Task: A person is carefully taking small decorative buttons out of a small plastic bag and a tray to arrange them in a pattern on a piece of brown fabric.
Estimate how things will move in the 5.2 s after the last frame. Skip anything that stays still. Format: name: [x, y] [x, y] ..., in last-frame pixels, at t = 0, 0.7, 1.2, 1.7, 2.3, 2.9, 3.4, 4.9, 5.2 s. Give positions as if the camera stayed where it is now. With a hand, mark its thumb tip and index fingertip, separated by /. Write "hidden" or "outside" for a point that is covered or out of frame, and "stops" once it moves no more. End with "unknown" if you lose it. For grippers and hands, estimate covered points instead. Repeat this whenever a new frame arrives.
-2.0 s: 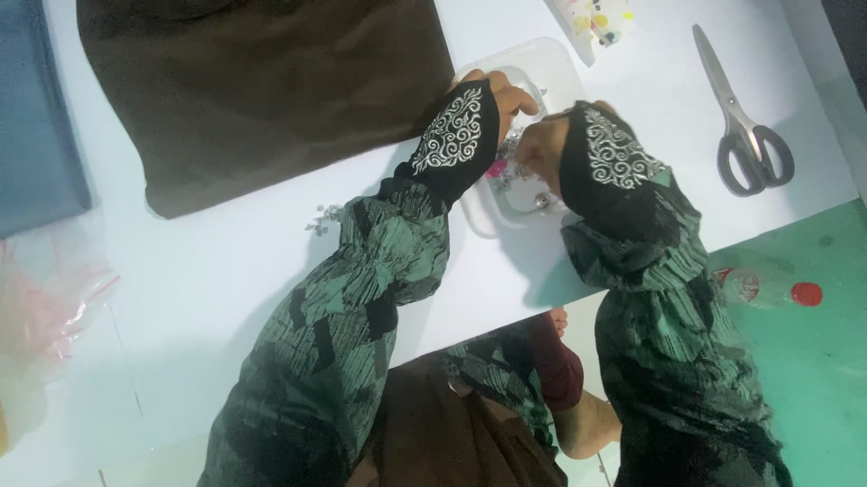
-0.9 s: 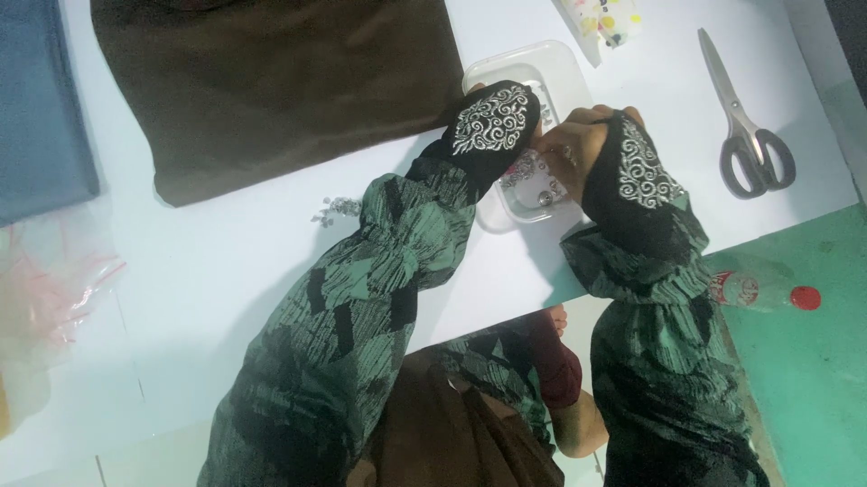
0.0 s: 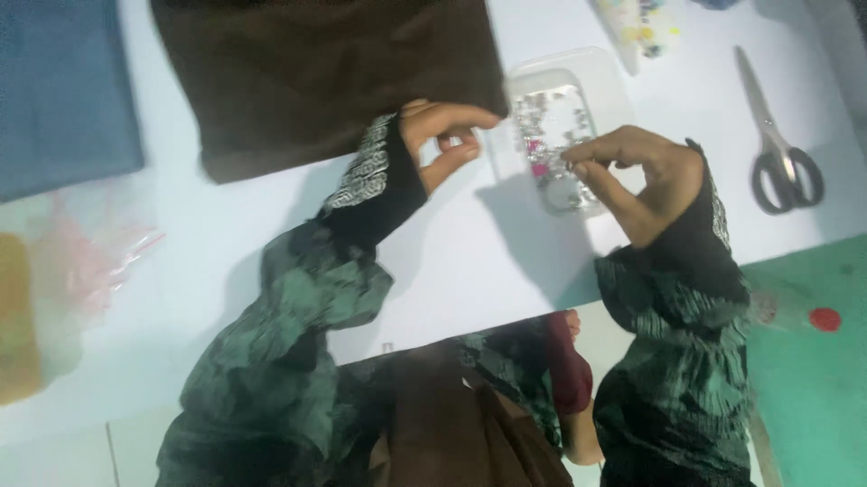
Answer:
small silver decorative buttons: [359, 194] [305, 206] [260, 192] [260, 192] [260, 192] [301, 187] [330, 192] [352, 201] [346, 208]
left hand: [476, 146]/[491, 127] [322, 197]/[333, 185] [304, 181]/[323, 177] [301, 181]/[318, 174] [348, 250]/[335, 172] [359, 241]/[343, 181] [350, 215]/[349, 192] [338, 209]/[333, 199] [343, 214]/[339, 210]
right hand: [573, 160]/[563, 155] [345, 199]/[340, 199] [339, 197]/[332, 196] [307, 273]/[280, 267] [371, 223]/[364, 168] [366, 223]/[355, 183] [362, 207]/[358, 195] [376, 198]/[371, 190] [361, 203]/[360, 201]

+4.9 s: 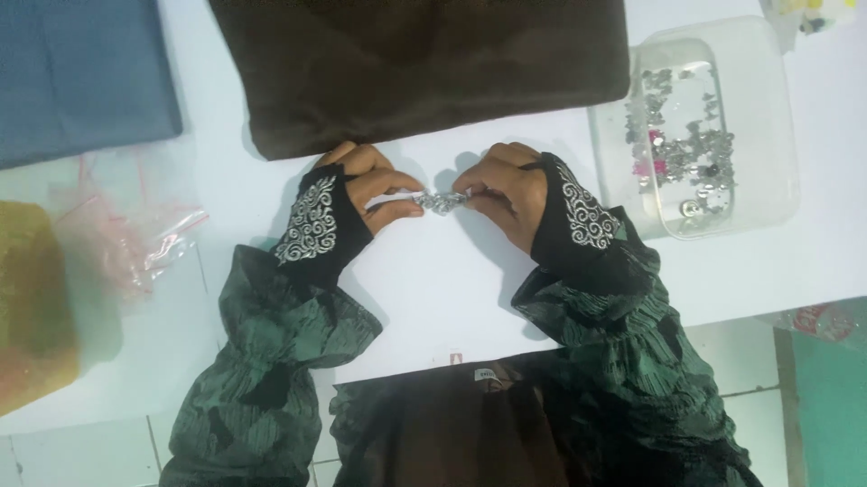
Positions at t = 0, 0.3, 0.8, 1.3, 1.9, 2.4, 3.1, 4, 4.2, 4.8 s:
small silver decorative buttons: [442, 202] [435, 208] [435, 208] [416, 213] stops
small clear zip bag: hidden hidden hidden hidden [101, 278] [76, 297] [225, 245] [337, 157] [316, 168] [313, 171]
left hand: [418, 206]/[412, 192] [427, 214]/[419, 207] [412, 218]/[404, 192] [330, 272]/[317, 229] [147, 291]/[37, 275] [127, 298]/[11, 285] [213, 214]/[223, 197] [327, 164]/[332, 162] [334, 167]/[322, 168] [347, 181]/[316, 143]
right hand: [467, 196]/[463, 187] [451, 203]/[450, 201] [447, 196]/[448, 184] [400, 222]/[406, 204] [83, 320]/[27, 287] [50, 288]/[42, 285] [222, 299]/[201, 309] [347, 165]/[338, 127] [336, 181]/[312, 157] [330, 198]/[331, 195]

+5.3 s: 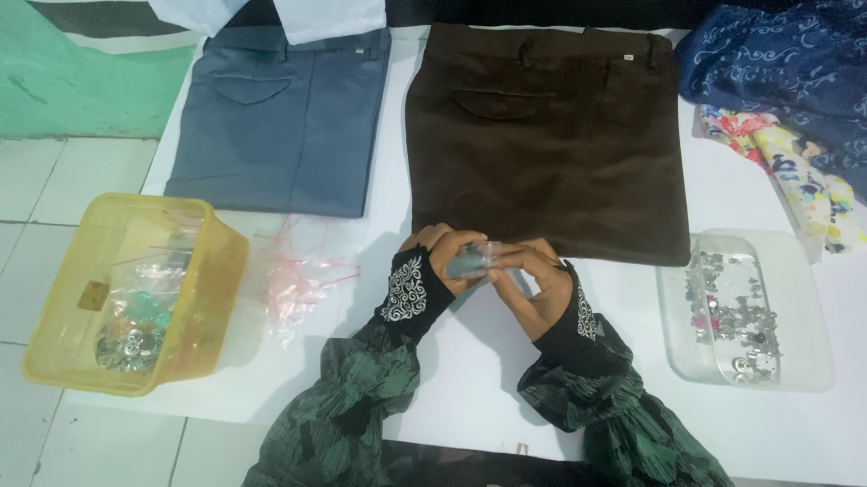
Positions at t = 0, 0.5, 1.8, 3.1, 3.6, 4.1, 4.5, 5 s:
small silver decorative buttons: hidden hidden [515, 297] [480, 289] [519, 311] [519, 311] [521, 300] [525, 304]
small clear zip bag: [473, 261] [480, 265] [475, 273] [493, 285] [489, 280] [481, 277] stops
left hand: [476, 278]/[475, 246] [485, 282]/[493, 229] [509, 278]/[504, 262] [525, 292]/[528, 286] [529, 300]/[524, 276] [513, 290]/[507, 270] stops
right hand: [492, 271]/[489, 265] [475, 284]/[473, 274] [529, 332]/[510, 307] [473, 276]/[468, 273] [498, 276]/[488, 275] [486, 282]/[476, 282] [539, 335]/[516, 308] [536, 298]/[524, 297]

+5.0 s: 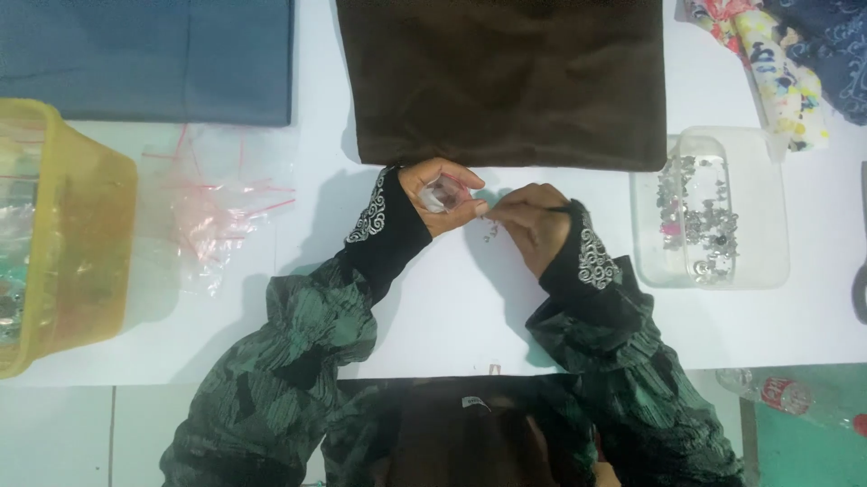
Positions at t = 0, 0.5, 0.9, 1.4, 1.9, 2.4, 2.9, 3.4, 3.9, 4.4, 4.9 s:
small silver decorative buttons: [490, 222] [511, 220] [452, 209] [492, 227] [494, 218] [491, 220] [487, 222] [496, 218] [496, 213] [443, 202] [465, 215]
small clear zip bag: [439, 195] [453, 202] [457, 207] [442, 193] [433, 183] [432, 184] [435, 184] [437, 186] [445, 195] stops
left hand: [480, 204]/[478, 182] [486, 214]/[484, 192] [501, 207]/[495, 200] [486, 206]/[480, 179] [477, 192]/[471, 170] [477, 192]/[471, 169] [478, 193]/[472, 171] [479, 195]/[475, 174] [482, 208]/[479, 184] [475, 209]/[464, 196] [488, 213]/[474, 200]
right hand: [502, 214]/[489, 214] [511, 200]/[511, 189] [459, 194]/[450, 185] [488, 198]/[478, 195] [503, 222]/[493, 204] [491, 249]/[475, 226] [503, 212]/[492, 211] [509, 207]/[498, 206] [499, 195]/[499, 184] [447, 185]/[436, 180] [446, 188]/[438, 183]

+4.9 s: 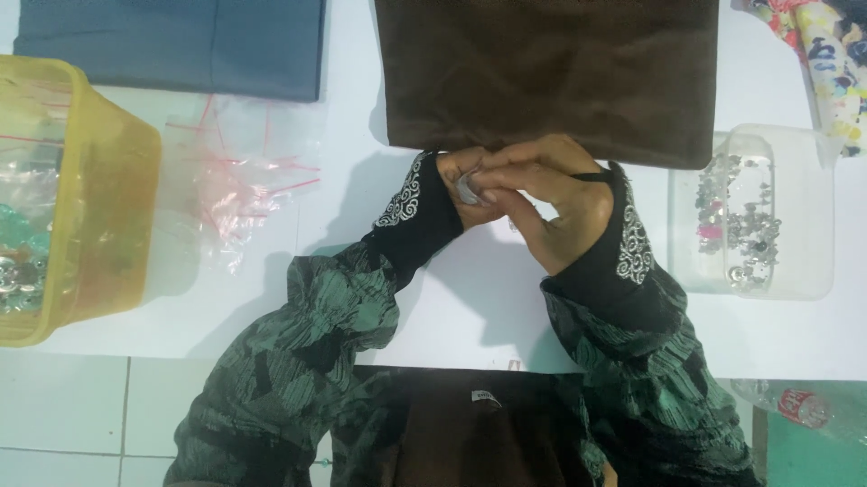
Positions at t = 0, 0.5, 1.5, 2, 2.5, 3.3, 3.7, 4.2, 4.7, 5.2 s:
small silver decorative buttons: [500, 208] [515, 220] [520, 220] [532, 212] [516, 226] [526, 218] [543, 190] [518, 236] hidden hidden
left hand: [518, 206]/[503, 192] [515, 192]/[512, 165] [512, 182]/[509, 161] [519, 206]/[516, 180] [512, 190]/[510, 166] [515, 192]/[512, 169] [519, 204]/[516, 180] [520, 199]/[517, 177] [516, 189]/[513, 165] [517, 189]/[514, 166]
right hand: [486, 179]/[479, 174] [528, 223]/[516, 214] [540, 209]/[524, 209] [543, 193]/[541, 182] [538, 202]/[528, 200] [534, 209]/[531, 205] [545, 194]/[550, 179] [523, 187]/[513, 181] [515, 235]/[500, 230] [512, 241]/[497, 242]

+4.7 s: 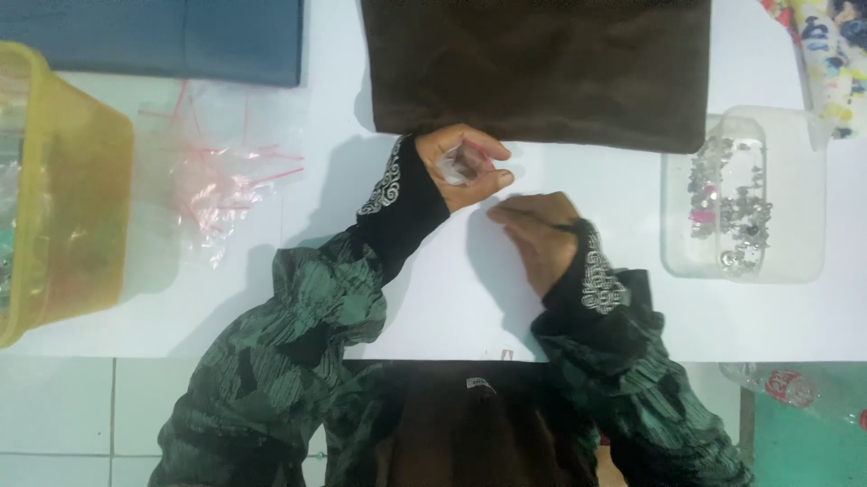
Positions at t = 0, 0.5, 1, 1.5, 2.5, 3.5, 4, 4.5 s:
small silver decorative buttons: hidden hidden hidden hidden [513, 207] [502, 203] [502, 203] [495, 198]
small clear zip bag: [459, 164] [460, 162] [468, 172] [469, 166] [513, 179] [499, 183] stops
left hand: [506, 173]/[502, 147] [507, 172]/[504, 149] [506, 181]/[503, 161] [508, 195]/[504, 131] [513, 175]/[516, 132] [503, 161]/[503, 148] [502, 160]/[504, 154] [502, 153]/[504, 147]
right hand: [505, 221]/[490, 216] [502, 227]/[488, 228] [507, 168]/[496, 164] [475, 181]/[486, 177] [526, 155]/[529, 147] [521, 158]/[522, 159] stops

